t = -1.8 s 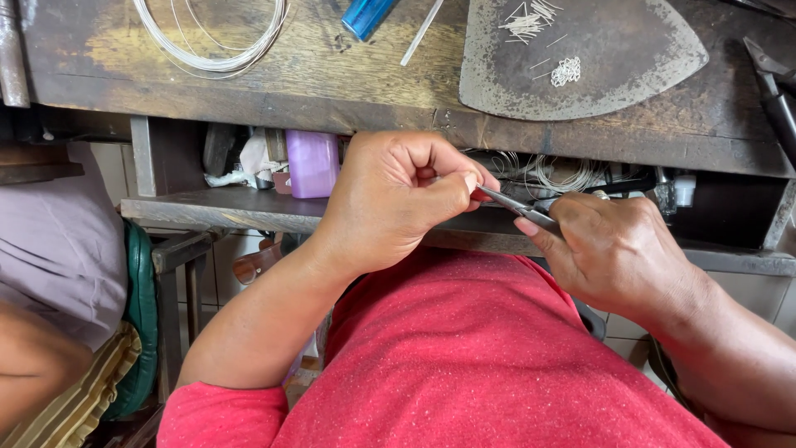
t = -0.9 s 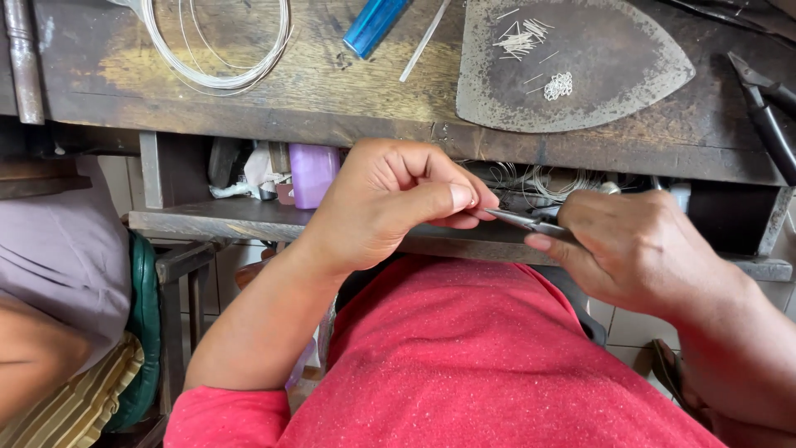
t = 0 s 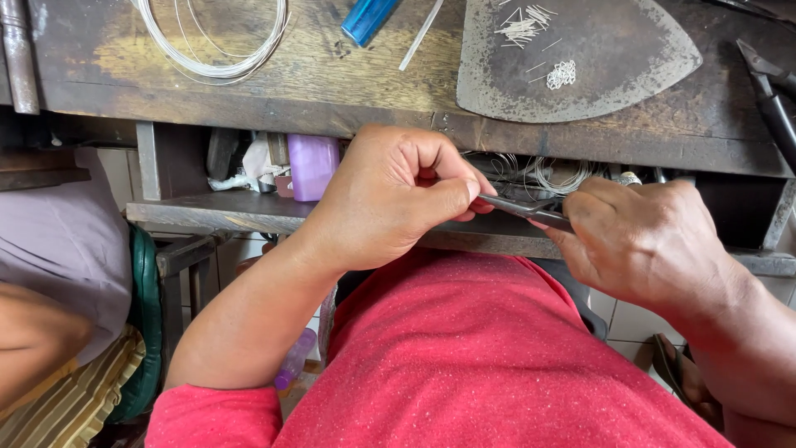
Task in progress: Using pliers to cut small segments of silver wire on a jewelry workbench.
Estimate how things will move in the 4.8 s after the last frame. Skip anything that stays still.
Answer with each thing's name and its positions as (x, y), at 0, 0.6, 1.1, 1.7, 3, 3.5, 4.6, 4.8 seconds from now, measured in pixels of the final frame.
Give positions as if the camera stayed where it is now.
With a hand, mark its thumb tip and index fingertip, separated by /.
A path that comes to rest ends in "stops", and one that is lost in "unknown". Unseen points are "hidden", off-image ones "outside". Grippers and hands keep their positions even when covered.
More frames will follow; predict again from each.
needle-nose pliers: (540, 217) (539, 219) (540, 222) (546, 223) (556, 195) (595, 168) (619, 182) (617, 183)
small looped silver wire piece: (478, 197) (478, 206) (480, 208) (492, 197) (507, 157) (529, 113) stops
left hand: (468, 193)/(461, 210) (471, 201)/(469, 215) (465, 204)/(467, 221) (480, 196)/(500, 195) (443, 173)/(460, 141) (497, 150)/(489, 144) (532, 125)/(514, 133) (530, 118)/(525, 116)
right hand: (547, 212)/(596, 231) (535, 232)/(601, 240) (537, 235)/(598, 240) (538, 239)/(586, 249) (560, 218)/(613, 242) (591, 185)/(649, 215) (606, 200)/(664, 227) (605, 203)/(666, 231)

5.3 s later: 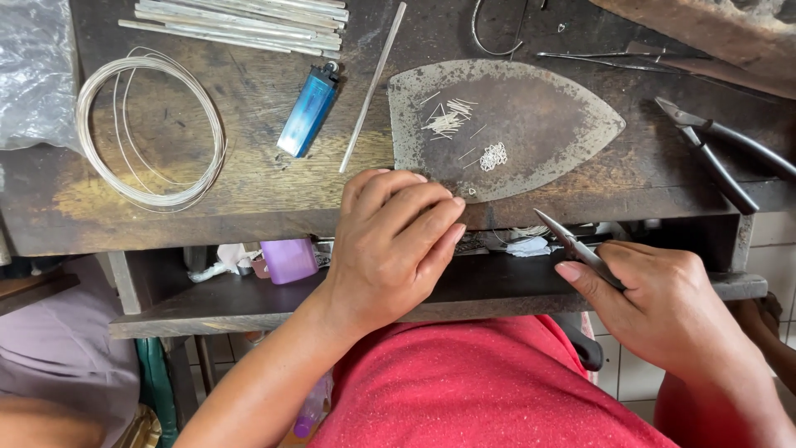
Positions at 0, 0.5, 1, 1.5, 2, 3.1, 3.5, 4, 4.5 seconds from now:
needle-nose pliers: (578, 249) (577, 253) (532, 258) (515, 263) (508, 269) (507, 313) stops
small looped silver wire piece: (471, 190) hidden hidden hidden (466, 238) (485, 292) (483, 288) (482, 283) (485, 291)
left hand: (461, 216)/(460, 209) (473, 202)/(469, 210) (450, 247)/(449, 241) (441, 244)/(450, 245) (450, 257)/(457, 258) (474, 313)/(475, 308) (473, 314)/(472, 305) (472, 306)/(473, 299) (477, 319)/(474, 309)
right hand: (567, 271)/(630, 301) (568, 277)/(630, 306) (521, 278)/(575, 300) (498, 281)/(527, 290) (490, 284)/(516, 291) (496, 343)/(513, 363) (492, 348)/(497, 366) (489, 342)/(495, 362) (493, 338)/(507, 361)

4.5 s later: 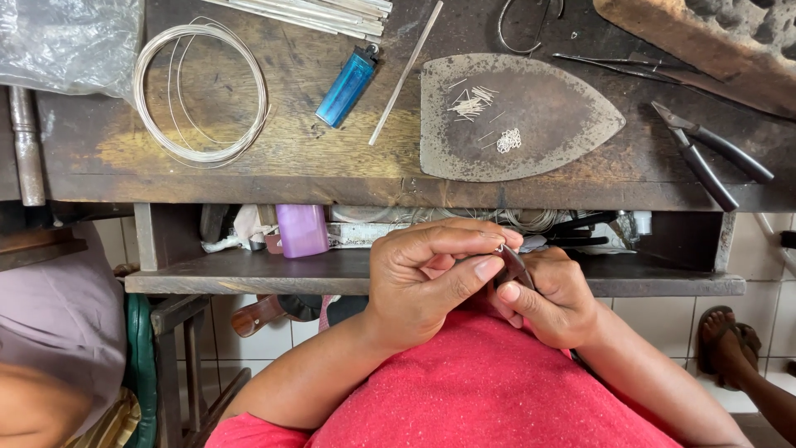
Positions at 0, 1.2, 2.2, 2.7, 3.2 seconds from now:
needle-nose pliers: (516, 269) (519, 240) (513, 247) (557, 184) (576, 199)
small looped silver wire piece: (501, 248) (475, 213) (469, 222) (516, 148) hidden
left hand: (496, 264)/(497, 249) (452, 204)/(470, 206) (461, 215)/(475, 219) (453, 241)/(449, 270) unknown
right hand: (507, 288)/(514, 321) (510, 248)/(558, 269) (506, 255)/(551, 273) (554, 203)/(608, 233) (562, 220)/(616, 254)

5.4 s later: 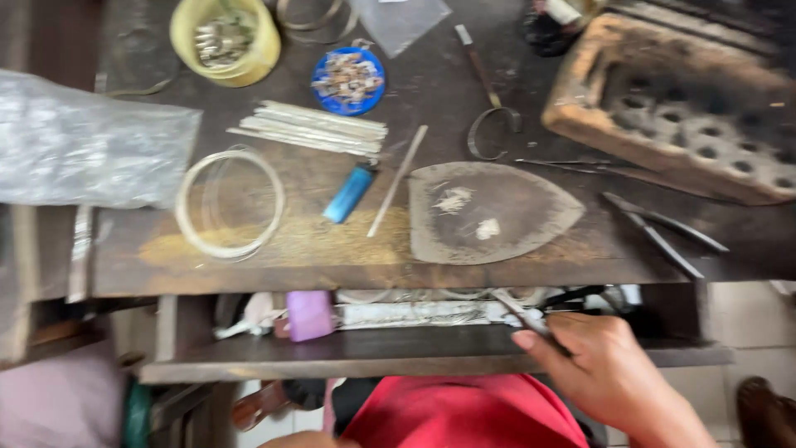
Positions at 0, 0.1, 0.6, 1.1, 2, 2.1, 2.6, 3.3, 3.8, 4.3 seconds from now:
needle-nose pliers: (529, 322) (524, 328) (535, 317) (570, 261) (544, 241) (543, 240) (543, 237) (504, 312) stops
short silver wire segment: hidden hidden hidden hidden (448, 209) (449, 208) (459, 239) (473, 281) (471, 286) (472, 289)
right hand: (523, 341)/(571, 363) (521, 342)/(571, 364) (529, 338)/(584, 357) (552, 283)/(571, 318) (526, 258)/(546, 293) (525, 258)/(545, 293) (528, 256)/(547, 293) (495, 317)/(520, 337) stops

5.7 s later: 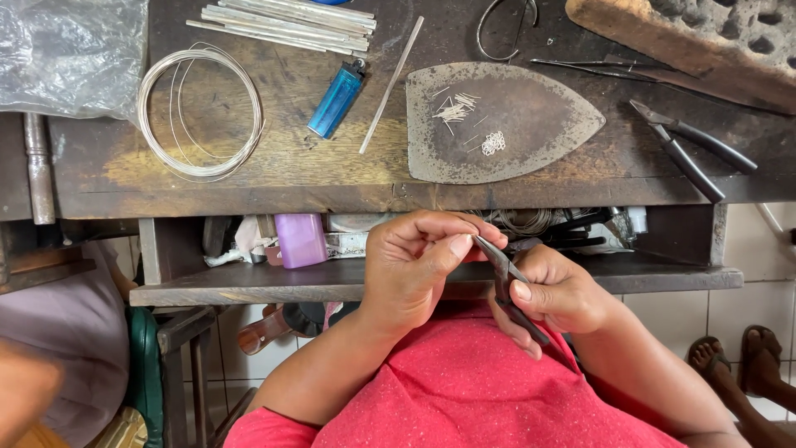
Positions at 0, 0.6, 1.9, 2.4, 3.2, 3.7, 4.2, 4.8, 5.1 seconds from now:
short silver wire segment: (474, 236) (474, 236) (479, 248) (478, 245) (476, 246) (482, 253) (479, 233) (470, 231) (474, 254)
left hand: (472, 240)/(475, 231) (471, 240)/(475, 232) (481, 255)/(481, 241) (477, 253)/(478, 238) (475, 258)/(476, 244) (488, 260)/(483, 251) (464, 242)/(468, 240) (461, 240)/(463, 238) (459, 254)/(459, 252)
right hand: (508, 291)/(550, 321) (510, 288)/(549, 319) (500, 300)/(519, 335) (505, 300)/(523, 341) (494, 293)/(507, 329) (515, 274)/(520, 294) (496, 268)/(515, 280) (489, 271)/(512, 292) (509, 304)/(508, 335)

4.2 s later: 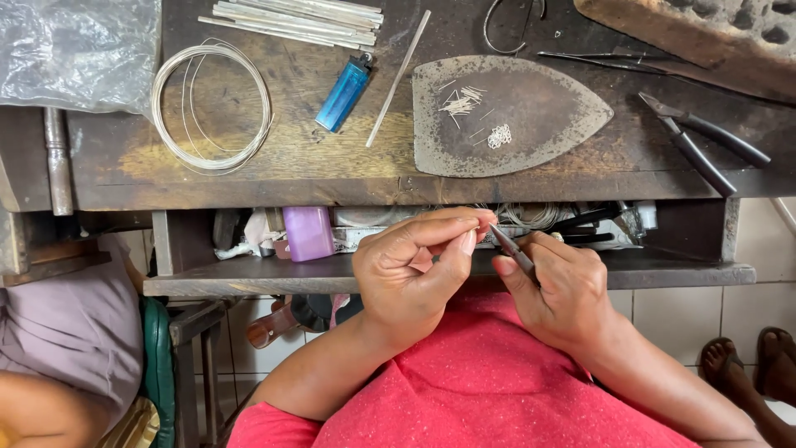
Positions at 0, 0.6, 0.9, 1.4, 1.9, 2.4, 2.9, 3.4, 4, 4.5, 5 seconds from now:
needle-nose pliers: (517, 254) (511, 253) (512, 266) (510, 272) (510, 274) (500, 270) (497, 267) (508, 258) (514, 277) (521, 293) (508, 301)
short silver wire segment: (486, 225) (476, 223) (480, 245) (478, 251) (479, 254) (481, 246) (477, 238) (473, 227) hidden hidden (464, 278)
left hand: (471, 234)/(475, 230) (467, 232)/(470, 228) (465, 245)/(465, 243) (476, 253)/(477, 253) (476, 259)/(479, 256) (472, 253)/(474, 250) (468, 244)/(470, 237) (470, 237)/(468, 233) (439, 246)/(435, 248) (455, 302)/(465, 276) (443, 311)/(456, 280)
right hand: (503, 261)/(522, 274) (496, 264)/(519, 285) (516, 295)/(515, 327) (515, 298)/(529, 338) (510, 298)/(527, 333) (492, 294)/(498, 326) (491, 288)/(488, 315) (491, 271)/(521, 285) (501, 296)/(517, 323) (506, 301)/(542, 303) (501, 305)/(536, 326)

